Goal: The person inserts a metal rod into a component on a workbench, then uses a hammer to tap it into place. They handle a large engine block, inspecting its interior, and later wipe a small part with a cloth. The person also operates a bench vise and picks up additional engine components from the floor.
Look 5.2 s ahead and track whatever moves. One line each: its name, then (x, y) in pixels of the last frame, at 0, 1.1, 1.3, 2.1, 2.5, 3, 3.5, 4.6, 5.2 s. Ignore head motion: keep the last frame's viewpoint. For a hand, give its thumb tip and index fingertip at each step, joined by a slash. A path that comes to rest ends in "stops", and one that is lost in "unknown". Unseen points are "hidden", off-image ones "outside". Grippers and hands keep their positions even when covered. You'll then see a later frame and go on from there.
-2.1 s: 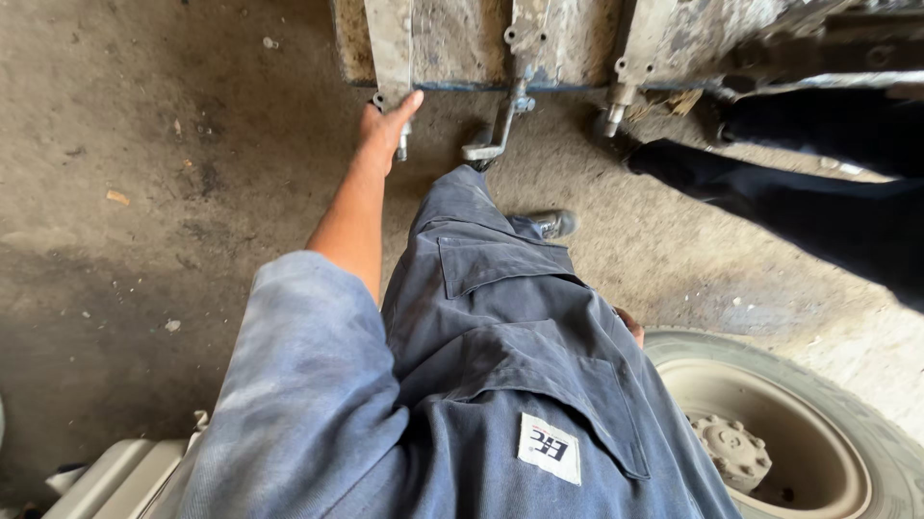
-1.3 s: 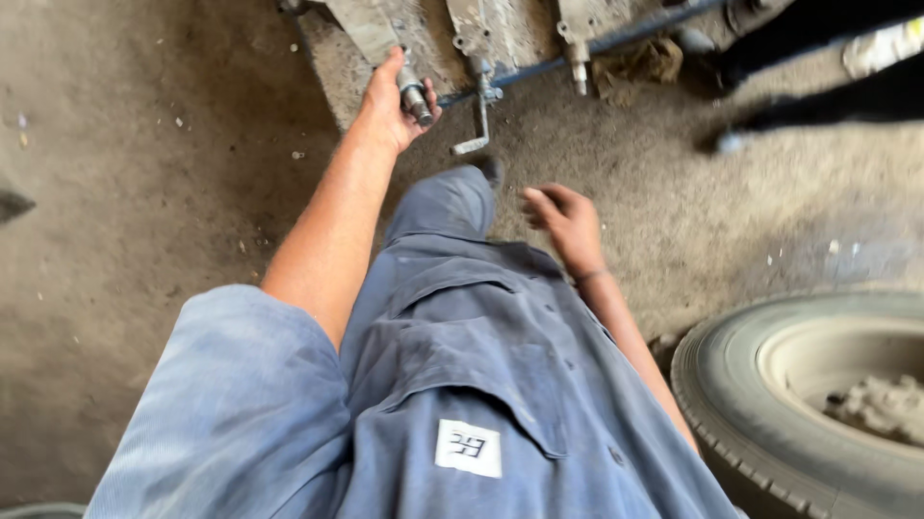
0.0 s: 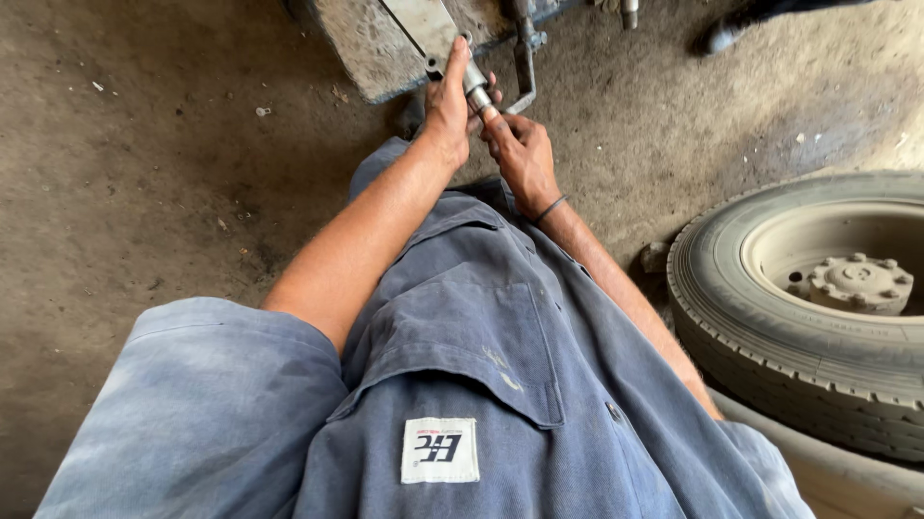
silver gear shifter housing: (430, 29) outside outside (400, 0) (404, 0) outside outside outside outside
gear shifter housing with crank lever: (521, 17) (521, 17) (521, 17) (521, 17) (521, 17) (521, 17) (521, 17) outside outside
small metal bushing: hidden hidden hidden hidden hidden hidden hidden (295, 97) (281, 129)
left hand: (462, 47)/(481, 68) (456, 57)/(470, 77) (455, 59)/(469, 81) (459, 66)/(472, 87) (460, 70)/(436, 87) (482, 81)/(443, 93) (484, 81)/(455, 91) (319, 92)/(318, 101) (306, 124)/(305, 134)
right hand: (491, 111)/(485, 141) (475, 123)/(484, 152) (472, 125)/(473, 153) (472, 132)/(478, 152) (464, 140)/(467, 166) (484, 133)/(481, 158) (487, 133)/(483, 159) (501, 93)/(498, 105) (496, 121)/(495, 132)

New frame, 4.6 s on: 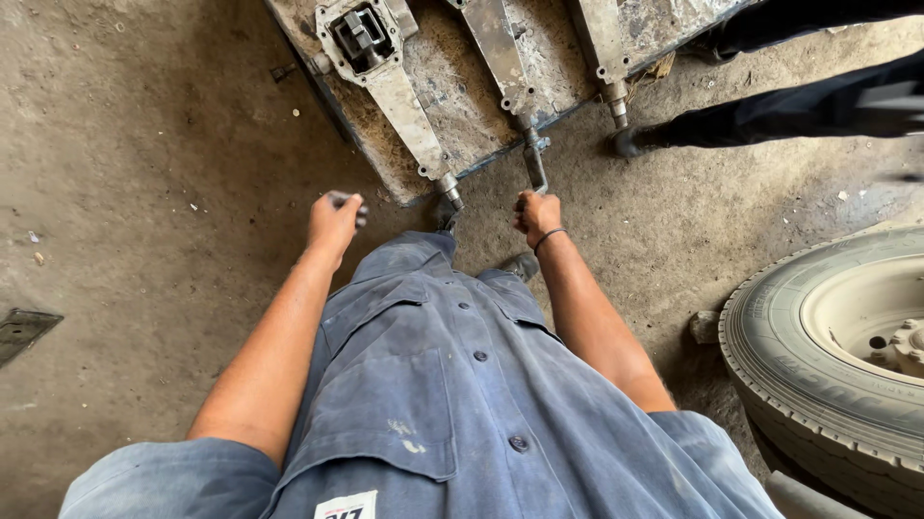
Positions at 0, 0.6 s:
small metal bushing: (341, 200) (329, 227)
left hand: (360, 194)/(360, 202) (350, 221)/(349, 230)
right hand: (518, 181)/(517, 191) (516, 205)/(516, 215)

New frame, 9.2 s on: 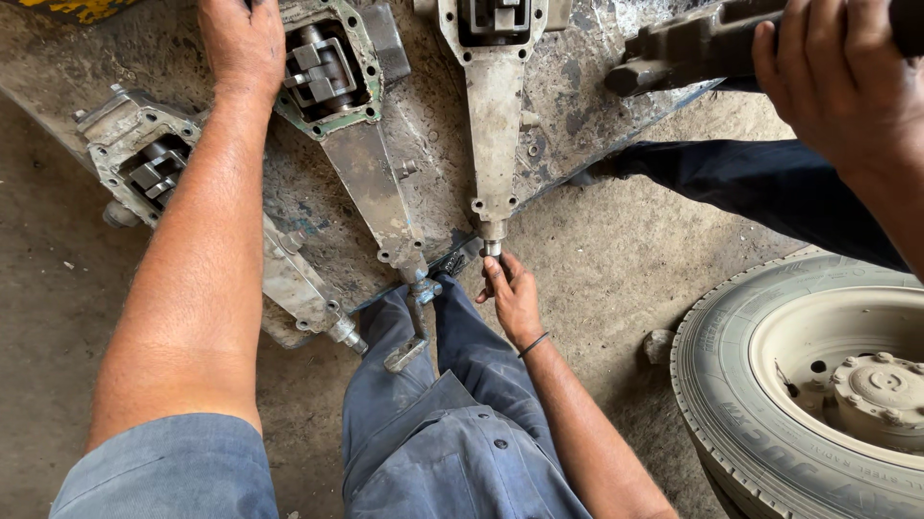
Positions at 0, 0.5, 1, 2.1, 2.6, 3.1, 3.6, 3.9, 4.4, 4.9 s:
small metal bushing: hidden hidden outside (320, 239) (399, 285) (425, 295) (410, 310) (400, 318) (364, 319) (360, 316)
right hand: (487, 258)/(480, 256) (485, 254)/(485, 243) (527, 323)/(525, 322) (578, 359)/(573, 356) (707, 268)/(762, 226) (607, 302)/(613, 284) (605, 328)/(604, 325) (600, 317)/(598, 314) (592, 311)/(590, 307) (587, 312)/(585, 310)

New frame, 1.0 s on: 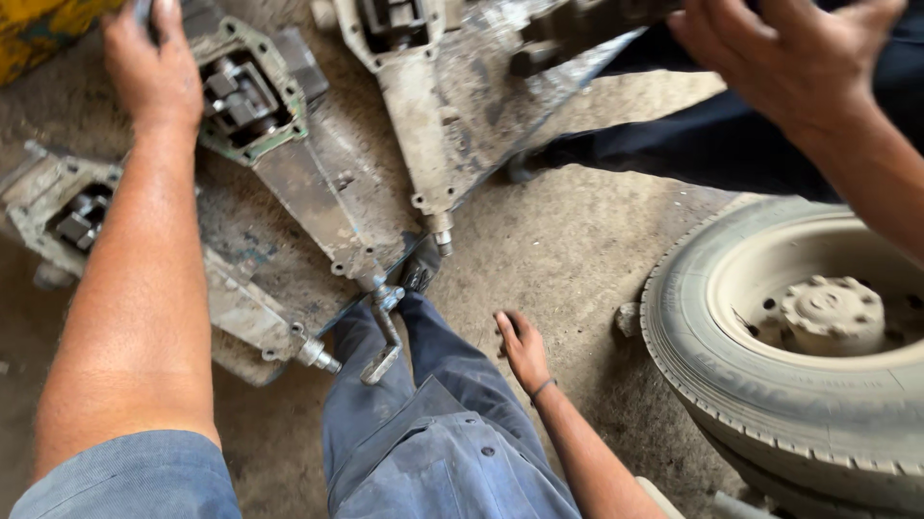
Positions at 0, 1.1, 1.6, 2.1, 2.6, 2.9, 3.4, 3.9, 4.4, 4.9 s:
small metal bushing: (144, 14) (275, 273) (365, 304) (395, 310) (382, 328) (374, 337) (337, 347) (332, 345) (334, 352) (336, 352)
left hand: outside (296, 266)/(287, 265) (376, 287)/(384, 288) (407, 294)/(415, 299) (406, 314)/(410, 326) (397, 318)/(403, 331) (359, 328)/(366, 338) (355, 328)/(362, 336) (355, 336)/(361, 344) (357, 337)/(362, 345)
right hand: (499, 316)/(497, 317) (555, 341)/(551, 340) (641, 219)/(677, 173) (567, 277)/(569, 260) (572, 304)/(572, 302) (565, 294)/(563, 293) (556, 290)/(554, 288) (551, 292)/(551, 292) stops

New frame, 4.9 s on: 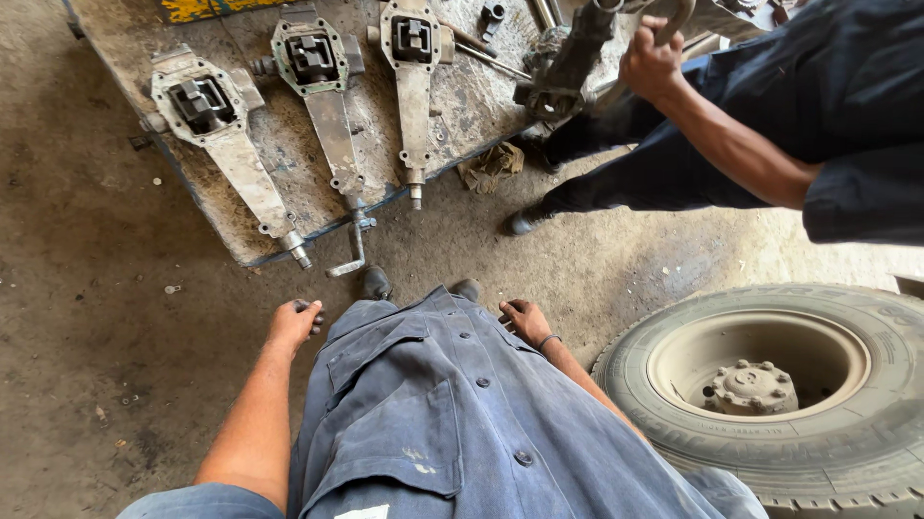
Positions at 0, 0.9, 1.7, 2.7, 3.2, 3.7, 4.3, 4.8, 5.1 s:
large dark cast-iron housing: (572, 61) (572, 61) (572, 61) (572, 61) (572, 61) outside outside outside (539, 6)
small metal bushing: (302, 306) (281, 286) (412, 262) (448, 241) (438, 160) hidden hidden hidden hidden
left hand: (324, 297)/(326, 308) (307, 276)/(306, 286) (428, 251)/(423, 258) (465, 228)/(457, 232) (458, 141)/(451, 143) (602, 65)/(567, 8) (608, 85)/(571, 26) (553, 114)/(538, 40) (520, 141)/(498, 87)
right hand: (497, 299)/(497, 307) (501, 258)/(499, 265) (560, 224)/(554, 236) (553, 194)/(540, 198) (579, 155)/(560, 148) (588, 165)/(575, 150) outside (866, 3)/outside (887, 3)/outside

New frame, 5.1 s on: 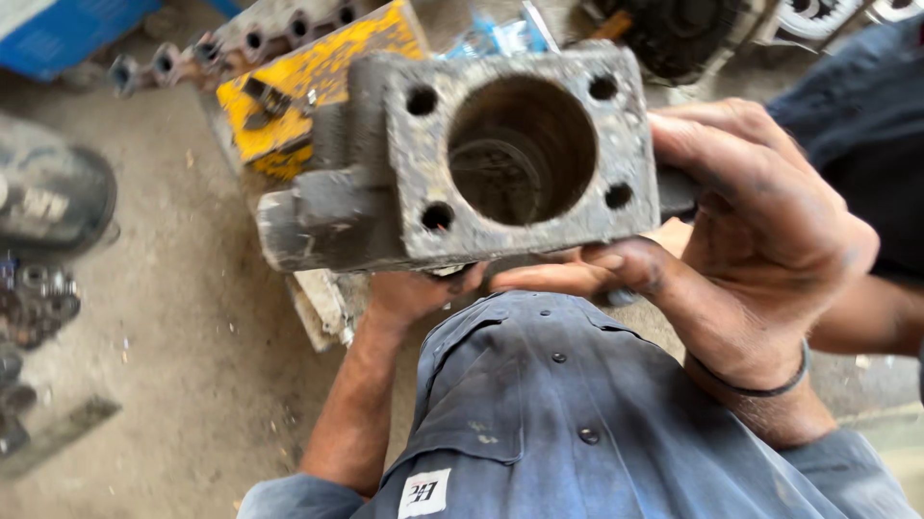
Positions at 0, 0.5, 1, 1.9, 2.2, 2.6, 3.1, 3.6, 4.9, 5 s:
large dark cast-iron housing: (469, 161) (499, 189) (529, 190) (461, 195) (457, 219) (484, 262) (362, 266) (399, 271) (396, 207) (395, 207)
left hand: (483, 269)/(456, 225) (490, 269)/(470, 231) (465, 265)/(434, 220) (315, 302)/(228, 249) (315, 320)/(244, 291) (243, 302)/(197, 292) (297, 279)/(194, 273) (285, 328)/(100, 355) (246, 335)/(82, 352) (246, 335)/(96, 341)
right hand: (603, 254)/(660, 124) (613, 270)/(669, 141) (637, 209)/(712, 86) (543, 204)/(549, 118) (550, 223)/(553, 107) (546, 208)/(595, 120) (551, 288)/(596, 141) (605, 277)/(615, 100) (383, 406)/(352, 306) (372, 405)/(343, 300)

